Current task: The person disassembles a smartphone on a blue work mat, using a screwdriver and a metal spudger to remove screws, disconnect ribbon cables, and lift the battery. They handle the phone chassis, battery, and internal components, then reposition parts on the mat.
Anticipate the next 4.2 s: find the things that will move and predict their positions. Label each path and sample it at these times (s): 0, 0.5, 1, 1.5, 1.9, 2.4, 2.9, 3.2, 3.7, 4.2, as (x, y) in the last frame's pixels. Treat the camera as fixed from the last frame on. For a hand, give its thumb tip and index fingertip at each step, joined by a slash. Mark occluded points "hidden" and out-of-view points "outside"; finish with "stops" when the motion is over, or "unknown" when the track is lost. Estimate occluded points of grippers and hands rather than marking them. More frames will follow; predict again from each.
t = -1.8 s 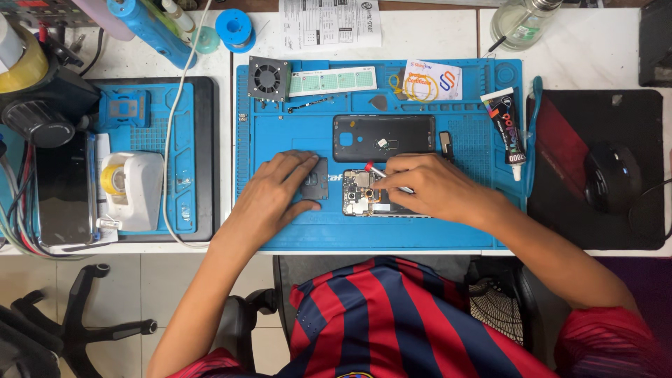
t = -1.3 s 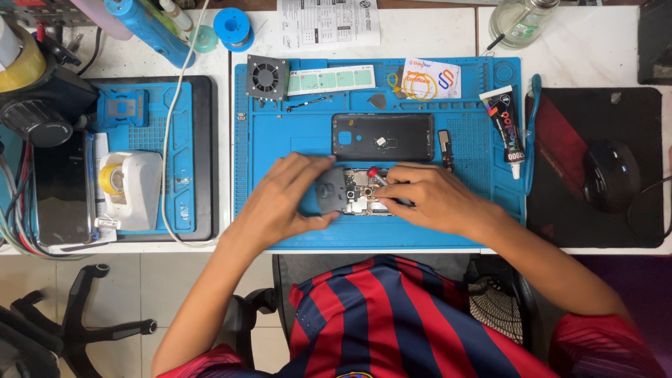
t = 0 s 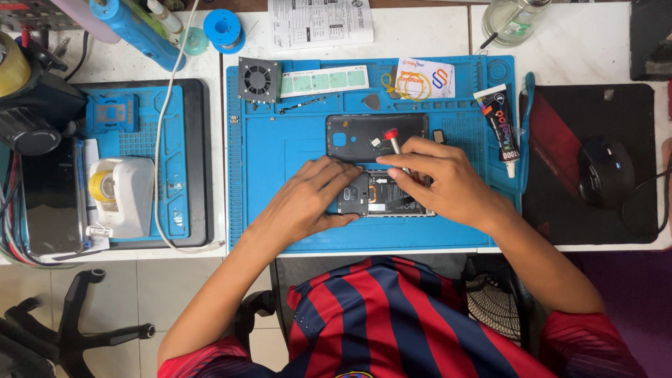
red-capped precision screwdriver: (400, 156) (409, 146) (441, 135) (369, 170) (359, 171) (353, 182) (343, 184) (346, 187) (344, 184) (355, 161)
small black motherboard cover plate: (354, 194) (354, 195) (347, 170) (306, 166) (309, 167) (306, 169) (301, 142) (330, 137) (341, 136) (342, 137)
left hand: (351, 222)/(358, 170) (354, 223)/(360, 189) (339, 180)/(337, 170) (298, 144)/(288, 151) (302, 154)/(293, 149) (316, 198)/(301, 135) (309, 171)/(294, 112) (334, 161)/(329, 103) (342, 162)/(341, 108) (340, 166)/(341, 109)
right hand: (392, 175)/(379, 159) (399, 164)/(388, 149) (430, 140)/(417, 127) (370, 191)/(367, 184) (373, 189)/(368, 185) (373, 189)/(367, 190) (365, 190)/(365, 189) (369, 191)/(363, 190) (366, 190)/(362, 188) (370, 186)/(365, 178)

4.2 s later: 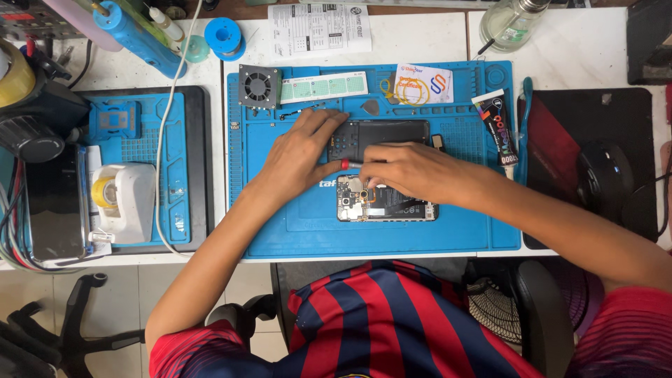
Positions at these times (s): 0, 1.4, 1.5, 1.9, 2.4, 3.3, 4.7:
red-capped precision screwdriver: (357, 165) (362, 186) (368, 183) (431, 155) (440, 151) (437, 112) (473, 159)
small orange flex cable with sensor: (369, 196) hidden hidden (373, 196) (375, 174) (380, 133) (381, 130)
left hand: (342, 170)/(342, 114) (343, 184)/(348, 169) (350, 192)/(351, 175) (366, 211)/(369, 198) (368, 171)/(362, 164) (376, 129)/(381, 120) (370, 203)/(369, 166)
right hand: (371, 190)/(366, 182) (379, 208)/(373, 200) (386, 203)/(378, 200) (425, 179)/(424, 169) (429, 173)/(428, 163) (426, 126)/(428, 79) (465, 184)/(472, 176)

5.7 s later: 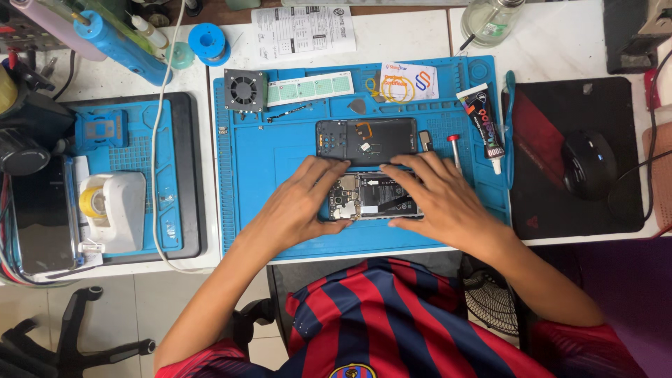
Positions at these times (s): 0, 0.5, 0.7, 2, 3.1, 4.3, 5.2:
smartphone chassis with battery: (377, 196) (374, 195) (373, 194) (373, 194) (372, 195) (376, 194) (391, 188)
right hand: (394, 226)/(387, 169) (369, 208)/(367, 198) (371, 203)/(360, 199) (369, 218)/(362, 205) (359, 211)/(354, 207) (401, 214)/(402, 204) (432, 220)/(445, 152)

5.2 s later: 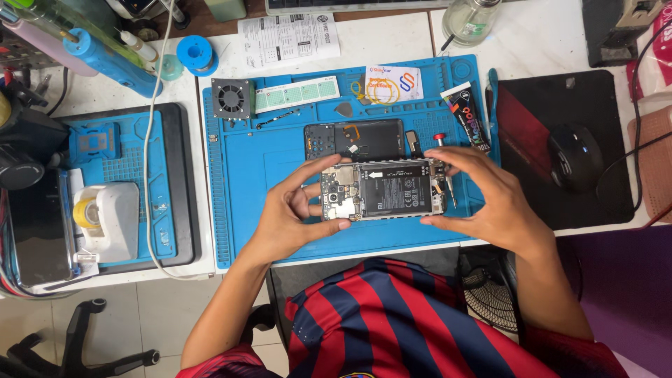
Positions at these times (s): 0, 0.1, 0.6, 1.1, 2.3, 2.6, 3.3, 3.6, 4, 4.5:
smartphone chassis with battery: (383, 190) (384, 190) (347, 186) (371, 199) (373, 205) (375, 205) (332, 241) (331, 244) (331, 247) (317, 231)
phone display panel with metallic back: hidden hidden (375, 177) (375, 177) (375, 177) (375, 177) (366, 196) (364, 196) (364, 201) (359, 162)
narrow black speaker module: (414, 145) (414, 145) (414, 145) (415, 149) (417, 142) (395, 138) (393, 145) (393, 145) (393, 145) hidden
left hand: (345, 224)/(340, 155) (344, 226)/(338, 155) (334, 222)/(305, 144) (360, 231)/(345, 173) (354, 238)/(341, 184) (359, 238)/(346, 185) (311, 272)/(297, 215) (312, 277)/(298, 220) (312, 279)/(298, 222) (298, 260)/(278, 208)
right hand: (425, 221)/(435, 153) (427, 221)/(440, 149) (407, 226)/(408, 136) (424, 173)/(409, 123) (427, 164)/(420, 150) (401, 149)/(394, 134) (406, 219)/(395, 169) (406, 221)/(393, 170) (406, 226)/(394, 172) (407, 190)/(405, 133)

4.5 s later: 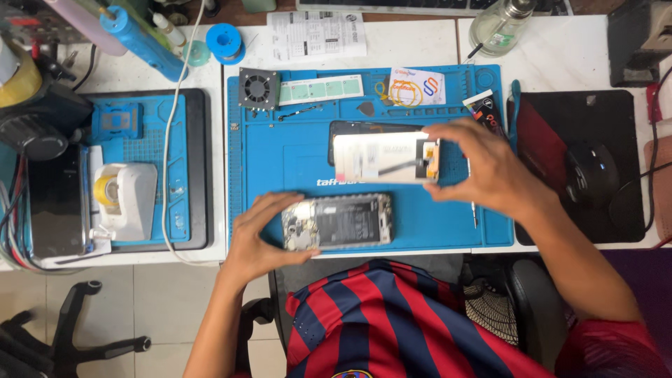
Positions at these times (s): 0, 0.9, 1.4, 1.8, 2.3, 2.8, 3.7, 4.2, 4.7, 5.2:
smartphone chassis with battery: (337, 223) (400, 187) (401, 171) (395, 180) (399, 177) (405, 171) (405, 171) (401, 183) (398, 182) (384, 166)
phone display panel with metallic back: (386, 158) (391, 139) stops
left hand: (315, 250)/(301, 197) (373, 217)/(371, 152) (401, 199)/(390, 139) (398, 192)/(381, 135) (397, 194)/(366, 122) (398, 194)/(371, 128) (399, 197)/(374, 127) (399, 199)/(366, 123) (395, 194)/(365, 122) (384, 177)/(339, 114)
right hand: (429, 189)/(433, 133) (457, 151)/(436, 137) (426, 193)/(429, 159) (423, 180)/(430, 153) (424, 167)/(425, 154) (424, 167)/(426, 152) (425, 165)/(428, 153) (434, 177)/(440, 165) (440, 206)/(458, 171) (436, 187)/(443, 172)

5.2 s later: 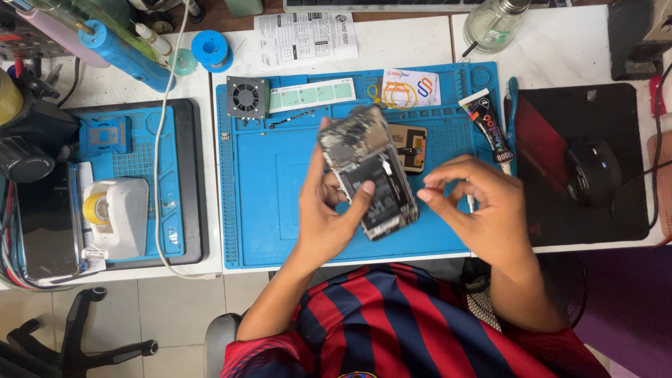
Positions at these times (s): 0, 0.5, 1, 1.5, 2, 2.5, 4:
smartphone chassis with battery: (369, 173) (351, 175) (356, 200) (363, 207) (364, 212) (362, 211) (346, 194)
left hand: (369, 185)/(321, 122) (363, 194)/(343, 174) (387, 201)/(382, 190) (391, 204)/(389, 191) (394, 207)/(390, 188) (391, 207)/(387, 195) (376, 196)/(371, 191)
right hand: (423, 192)/(430, 178) (414, 182)/(419, 170) (411, 178)/(411, 166) (410, 178)/(410, 172) (409, 184)/(410, 171) (408, 185)/(410, 174) (402, 189)/(407, 177)

